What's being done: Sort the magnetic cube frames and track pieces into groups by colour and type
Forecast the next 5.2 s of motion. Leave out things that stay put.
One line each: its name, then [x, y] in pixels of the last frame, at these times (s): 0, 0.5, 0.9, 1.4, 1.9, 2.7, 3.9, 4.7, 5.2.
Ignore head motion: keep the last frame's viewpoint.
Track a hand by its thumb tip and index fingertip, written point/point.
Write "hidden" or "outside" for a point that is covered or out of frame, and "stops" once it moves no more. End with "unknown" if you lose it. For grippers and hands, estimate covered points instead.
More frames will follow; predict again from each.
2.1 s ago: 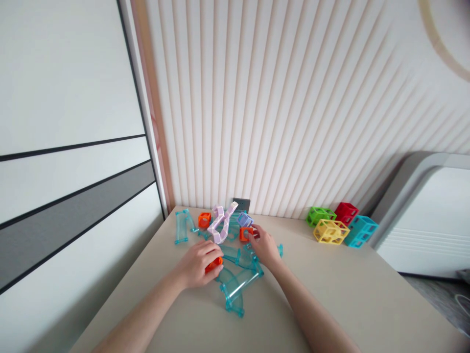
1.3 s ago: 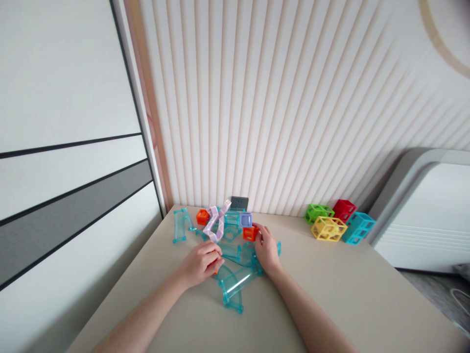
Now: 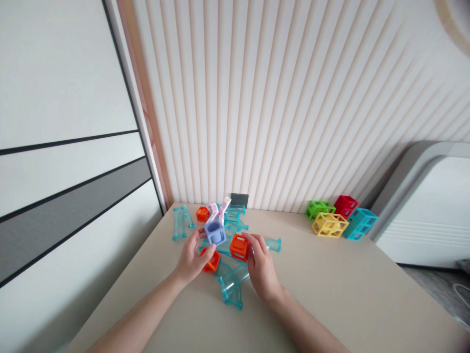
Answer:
orange cube frame: [211, 261] [211, 261] [211, 261] [211, 261] [211, 260] [212, 258] [214, 246] [215, 252] [215, 261]
orange cube frame: [239, 247] [246, 243] [243, 246] [241, 248] [238, 251] [237, 253] [240, 250] [243, 251] [235, 260]
lavender-blue cube frame: [215, 232] [200, 232] stops
left hand: [213, 243]/[211, 230] [203, 231]/[202, 223] [204, 233]/[203, 225] [204, 234]/[201, 221] [218, 270]/[220, 247] [221, 270]/[214, 250] [206, 237]/[216, 234] [213, 244]/[223, 238] [222, 250]/[229, 246]
right hand: [250, 247]/[240, 235] [253, 245]/[245, 235] [251, 247]/[242, 239] [249, 251]/[241, 243] [245, 254]/[237, 245] [244, 254]/[237, 247] [244, 247]/[242, 242] [244, 246]/[248, 243] [244, 258]/[237, 250]

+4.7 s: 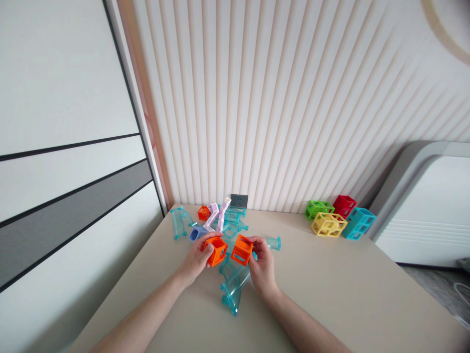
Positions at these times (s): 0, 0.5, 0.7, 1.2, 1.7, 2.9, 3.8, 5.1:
orange cube frame: [215, 251] [215, 260] [214, 262] [214, 247] [228, 258] [229, 258] [230, 260] [232, 263]
orange cube frame: [242, 251] [235, 259] [232, 263] [228, 241] [231, 241] [230, 242] [232, 243] [233, 245]
left hand: [213, 244]/[223, 238] [222, 250]/[228, 246] [223, 257]/[229, 244] [219, 244]/[220, 235] [223, 254]/[226, 239] [223, 255]/[224, 238] [219, 253]/[223, 234] unknown
right hand: [244, 246]/[248, 242] [243, 257]/[237, 249] [243, 261]/[234, 249] [239, 252]/[237, 238] [234, 256]/[241, 231] [236, 260]/[234, 240] [237, 259]/[237, 243] [240, 264]/[240, 242]

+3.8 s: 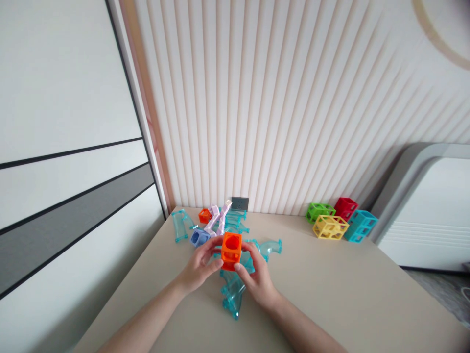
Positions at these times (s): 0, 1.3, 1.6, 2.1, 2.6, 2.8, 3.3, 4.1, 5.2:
orange cube frame: [231, 264] [234, 267] [233, 268] [232, 269] [230, 272] [230, 273] [229, 273] [230, 272] [252, 238]
orange cube frame: [232, 247] [233, 249] [233, 250] [232, 251] [229, 253] [229, 253] [228, 255] [229, 254] [262, 225]
orange cube frame: [205, 216] hidden [208, 209] [207, 207] [206, 207] [206, 207] [207, 209] [203, 201] [229, 246]
right hand: [238, 263]/[237, 247] [241, 268]/[240, 246] [240, 268]/[240, 246] [239, 269]/[238, 247] [236, 271]/[237, 249] [236, 271]/[236, 250] [236, 272]/[235, 250] [237, 270]/[237, 249] [263, 238]/[259, 233]

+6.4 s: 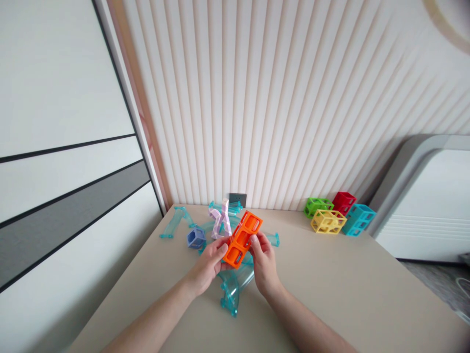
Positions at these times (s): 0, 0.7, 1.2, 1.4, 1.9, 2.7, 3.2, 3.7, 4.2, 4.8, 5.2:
orange cube frame: [242, 238] [233, 237] hidden hidden hidden [237, 250] [235, 236] stops
orange cube frame: [251, 223] [237, 218] [236, 249] [239, 249] [235, 252] [239, 237] [236, 218] stops
left hand: [229, 245]/[236, 240] [227, 244]/[227, 232] [228, 250]/[228, 231] [228, 251]/[229, 231] [227, 255]/[229, 235] [232, 258]/[229, 237] [229, 247]/[231, 238] stops
right hand: [252, 236]/[248, 232] [236, 248]/[235, 236] [240, 251]/[239, 231] [240, 253]/[239, 231] [241, 256]/[238, 237] [240, 258]/[238, 236] [242, 248]/[236, 234] [238, 246]/[234, 238] stops

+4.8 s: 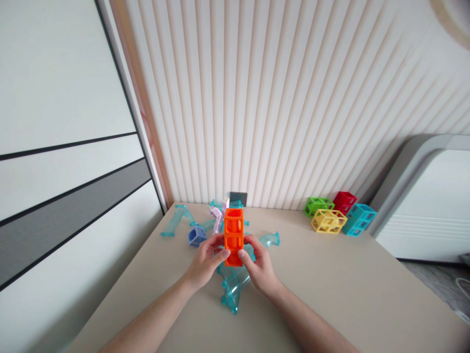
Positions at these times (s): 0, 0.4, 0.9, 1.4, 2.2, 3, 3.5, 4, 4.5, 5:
orange cube frame: [234, 240] [234, 238] [237, 234] [237, 234] [241, 239] [244, 244] [244, 244] [244, 245] [243, 244] [239, 247]
orange cube frame: [234, 221] [235, 218] [240, 215] [237, 215] [245, 221] [248, 226] [247, 224] [248, 226] [247, 224] [243, 228]
orange cube frame: [234, 258] [233, 257] [235, 252] [237, 253] [237, 259] [239, 264] [240, 264] [240, 265] [240, 265] [236, 269]
left hand: [231, 249]/[233, 239] [230, 247]/[232, 238] [228, 241]/[230, 234] [228, 242]/[227, 225] [233, 249]/[232, 227] [236, 253]/[239, 238] [235, 254]/[236, 232] [234, 257]/[236, 234] [235, 255]/[237, 233] [235, 250]/[238, 239]
right hand: [240, 249]/[236, 240] [239, 248]/[235, 238] [243, 242]/[235, 235] [244, 242]/[239, 232] [251, 235]/[243, 229] [253, 235]/[244, 233] [253, 235]/[244, 232] [252, 235]/[243, 233] [252, 235]/[243, 235] [248, 238]/[238, 237]

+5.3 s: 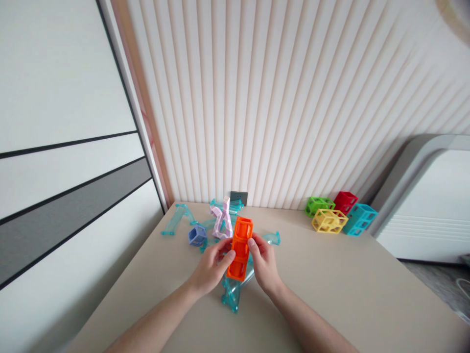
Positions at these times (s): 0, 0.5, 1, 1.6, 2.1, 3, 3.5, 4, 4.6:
orange cube frame: [240, 248] [240, 247] [240, 247] [231, 235] [231, 235] [298, 218] [384, 243] [381, 241] [380, 241]
orange cube frame: [244, 228] [244, 227] [244, 227] [231, 217] [231, 217] [300, 207] [390, 234] stops
orange cube frame: [236, 270] [236, 269] [235, 269] [231, 254] [230, 255] [296, 228] [376, 252] [373, 248] [371, 248]
left hand: [235, 250]/[239, 240] [235, 249]/[239, 240] [234, 251]/[236, 241] [226, 240]/[226, 231] [226, 240]/[226, 231] [232, 262]/[240, 251] [238, 268]/[242, 271] stops
right hand: [248, 237]/[240, 236] [248, 238]/[240, 236] [248, 240]/[241, 235] [239, 245]/[234, 234] [237, 245]/[232, 238] [288, 226]/[297, 219] [366, 246]/[381, 248] [365, 245]/[383, 246] [278, 252]/[272, 242]

